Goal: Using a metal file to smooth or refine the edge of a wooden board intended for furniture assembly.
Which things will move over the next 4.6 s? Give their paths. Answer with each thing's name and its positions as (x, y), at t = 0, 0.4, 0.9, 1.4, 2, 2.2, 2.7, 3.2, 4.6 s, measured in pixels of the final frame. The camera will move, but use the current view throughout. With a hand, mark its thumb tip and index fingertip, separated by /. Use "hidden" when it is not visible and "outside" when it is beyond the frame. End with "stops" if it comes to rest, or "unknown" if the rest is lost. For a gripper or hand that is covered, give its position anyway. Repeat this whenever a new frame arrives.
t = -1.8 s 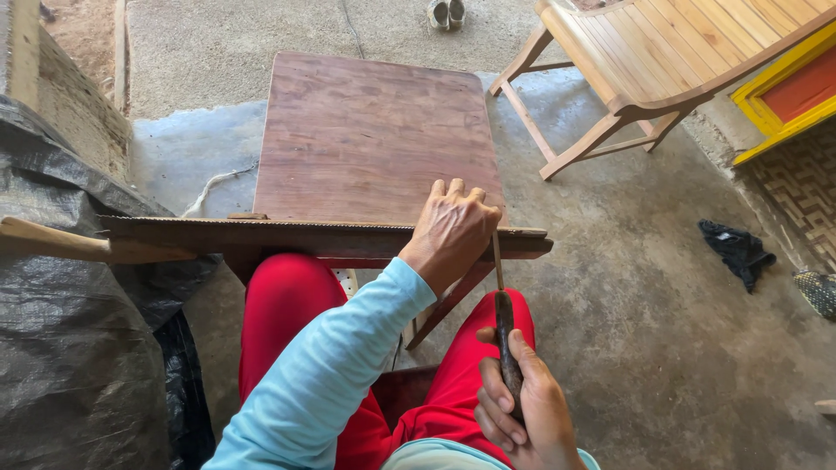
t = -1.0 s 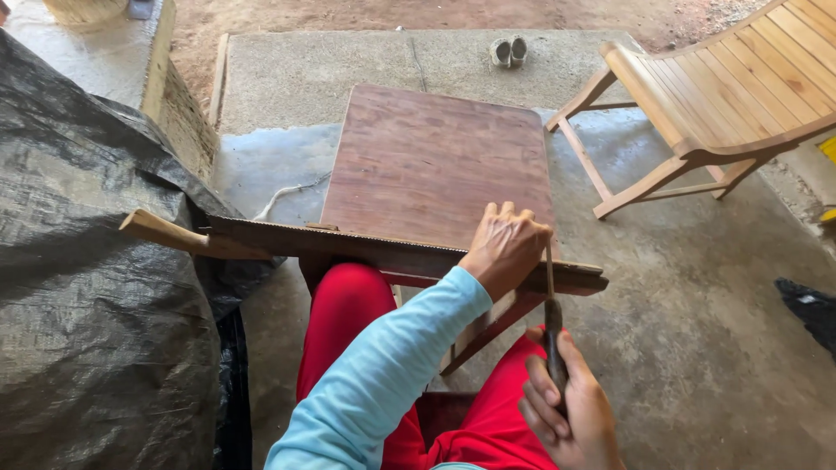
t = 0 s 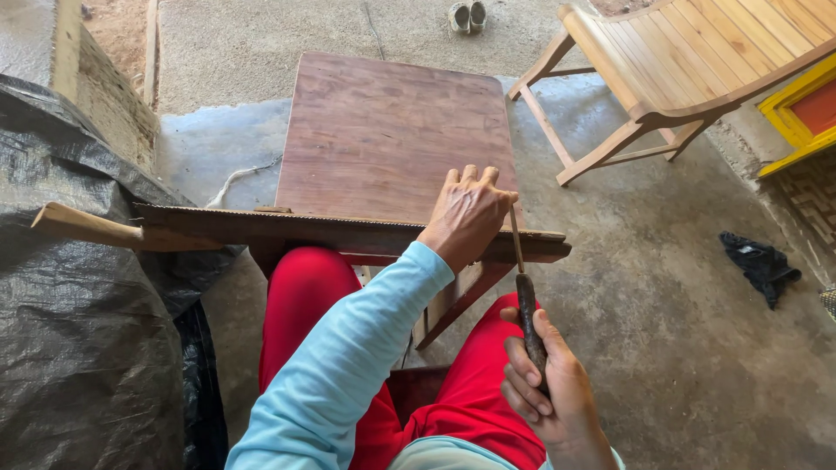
metal file with dark handle: (524, 286) (521, 290) (518, 279) (523, 279) (521, 304) (521, 305) (521, 299) (521, 265) (519, 273)
left hand: (496, 207)/(507, 203) (499, 215)/(504, 213) (502, 202)/(508, 198) (489, 204)/(516, 192) (494, 226)/(512, 221) (496, 232)/(508, 225) (493, 225)/(504, 223) (494, 186)/(515, 181) (497, 194)/(507, 184)
right hand: (546, 314)/(503, 315) (541, 320)/(499, 322) (538, 308)/(499, 308) (546, 310)/(504, 310) (542, 335)/(500, 334) (542, 337)/(499, 337) (539, 330)/(497, 331) (538, 293)/(498, 294) (538, 297)/(499, 301)

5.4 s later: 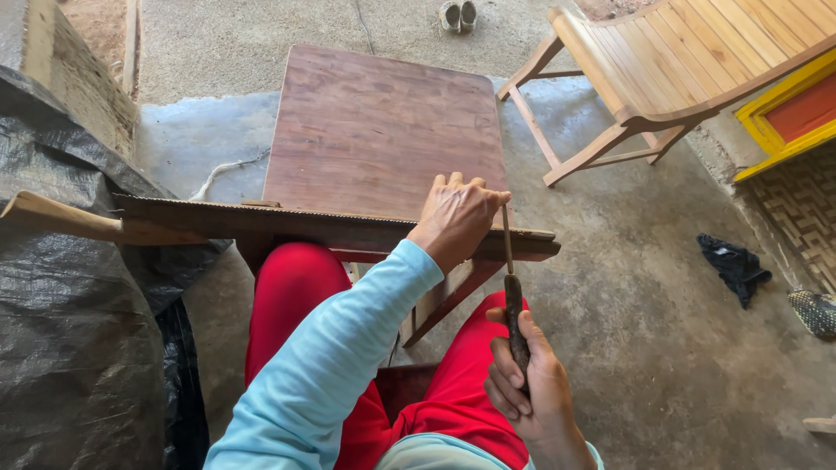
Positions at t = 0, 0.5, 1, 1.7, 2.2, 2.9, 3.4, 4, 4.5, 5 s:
metal file with dark handle: (512, 286) (511, 301) (506, 251) (513, 288) (508, 264) (507, 271) (514, 272) (508, 275) stops
left hand: (483, 210)/(505, 197) (492, 226)/(494, 223) (479, 179)/(499, 172) (489, 214)/(500, 210) (480, 190)/(506, 178) (477, 214)/(508, 185) (479, 199)/(515, 179) (478, 204)/(510, 187) (477, 206)/(509, 188) (480, 205)/(507, 193)
right hand: (533, 315)/(490, 316) (531, 332)/(489, 333) (524, 276)/(486, 278) (532, 318)/(493, 320) (524, 290)/(485, 292) (521, 299)/(483, 301) (528, 303)/(488, 303) (524, 303)/(485, 303) (522, 308)/(484, 308) (521, 311)/(481, 310)

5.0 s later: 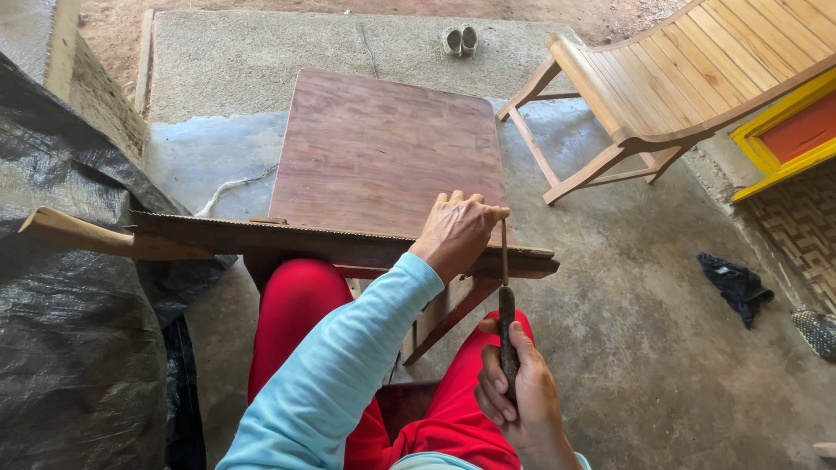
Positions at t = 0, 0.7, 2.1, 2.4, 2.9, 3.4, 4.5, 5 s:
metal file with dark handle: (506, 296) (508, 302) (514, 280) (541, 287) (568, 304) (537, 310) (533, 296) (535, 305)
left hand: (481, 223)/(508, 212) (484, 228)/(505, 220) (470, 210)/(497, 199) (495, 195)/(517, 168) (558, 326)/(521, 312) (533, 337)/(510, 337) (518, 321)/(501, 318) (521, 326)/(499, 326)
right hand: (522, 328)/(482, 327) (526, 331)/(482, 331) (532, 310)/(494, 310) (552, 320)/(510, 320) (569, 347)/(520, 372) (528, 358)/(486, 355) (523, 416)/(522, 406) unknown

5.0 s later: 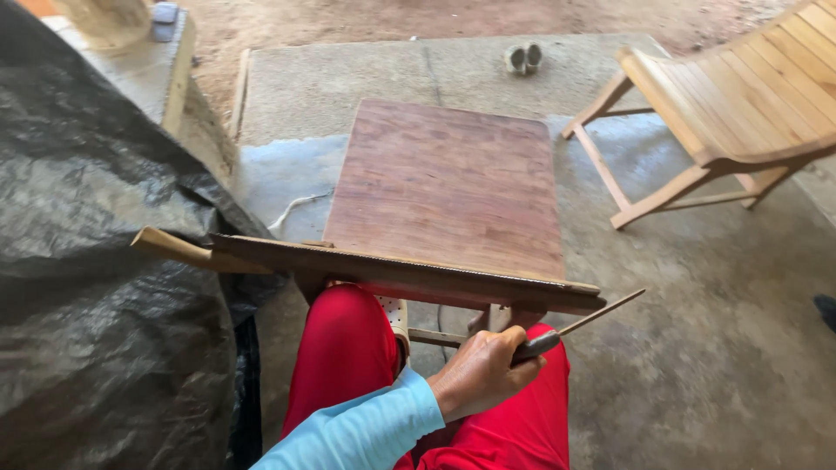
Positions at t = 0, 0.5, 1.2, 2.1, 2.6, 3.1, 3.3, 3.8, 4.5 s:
metal file with dark handle: (555, 337) (495, 329) (405, 358) (395, 345) (411, 345) (409, 348) (405, 346) (383, 340) (371, 334)
left hand: (537, 359)/(515, 356) (495, 366)/(475, 365) (392, 404)/(391, 362) (381, 395)/(381, 347) (400, 395)/(398, 347) (410, 399)/(395, 346) (409, 400)/(403, 354) (379, 387)/(370, 338) (365, 379)/(359, 338)

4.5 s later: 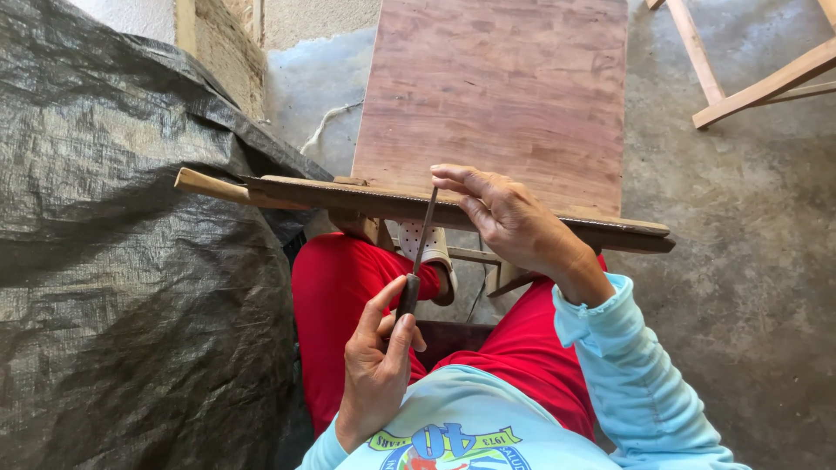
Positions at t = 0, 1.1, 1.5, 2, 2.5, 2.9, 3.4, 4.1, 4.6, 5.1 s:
metal file with dark handle: (413, 277) (408, 278) (408, 277) (407, 281) (405, 279) (401, 273) (399, 277) (403, 269) (405, 242) (404, 264)
left hand: (408, 321)/(401, 280) (401, 319)/(404, 284) (401, 319)/(406, 285) (407, 332)/(400, 280) (401, 325)/(395, 277) (395, 321)/(391, 278) (395, 327)/(390, 282) (402, 308)/(397, 265) (397, 285)/(396, 241) (398, 308)/(395, 264)
right hand: (460, 199)/(437, 170) (454, 197)/(430, 172) (456, 200)/(434, 175) (453, 209)/(433, 180) (450, 210)/(426, 159) (451, 203)/(425, 159) (450, 214)/(421, 172) (454, 197)/(428, 149) (461, 173)/(432, 122) (459, 195)/(429, 153)

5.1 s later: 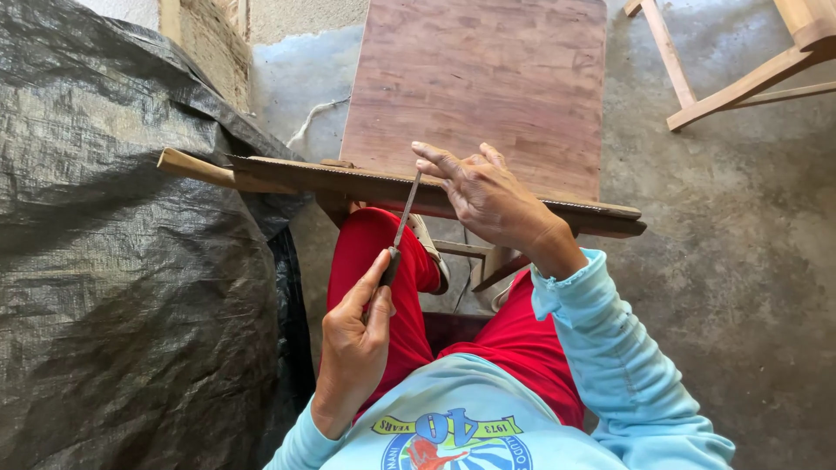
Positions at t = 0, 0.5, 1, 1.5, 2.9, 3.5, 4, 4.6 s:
metal file with dark handle: (395, 251) (407, 203) (393, 239) (389, 246) (388, 254) (405, 210) (400, 222) (400, 233)
left hand: (388, 294)/(385, 251) (399, 239)/(400, 203) (382, 279)/(384, 239) (382, 282)/(383, 241) (381, 299)/(380, 257) (391, 252)/(393, 214) (392, 263)/(391, 224) (392, 272)/(392, 235)
right hand: (448, 184)/(419, 143) (460, 151)/(435, 101) (448, 181)/(425, 137) (443, 185)/(418, 138) (432, 185)/(415, 139) (441, 161)/(425, 115) (444, 153)/(425, 108) (439, 169)/(420, 130)

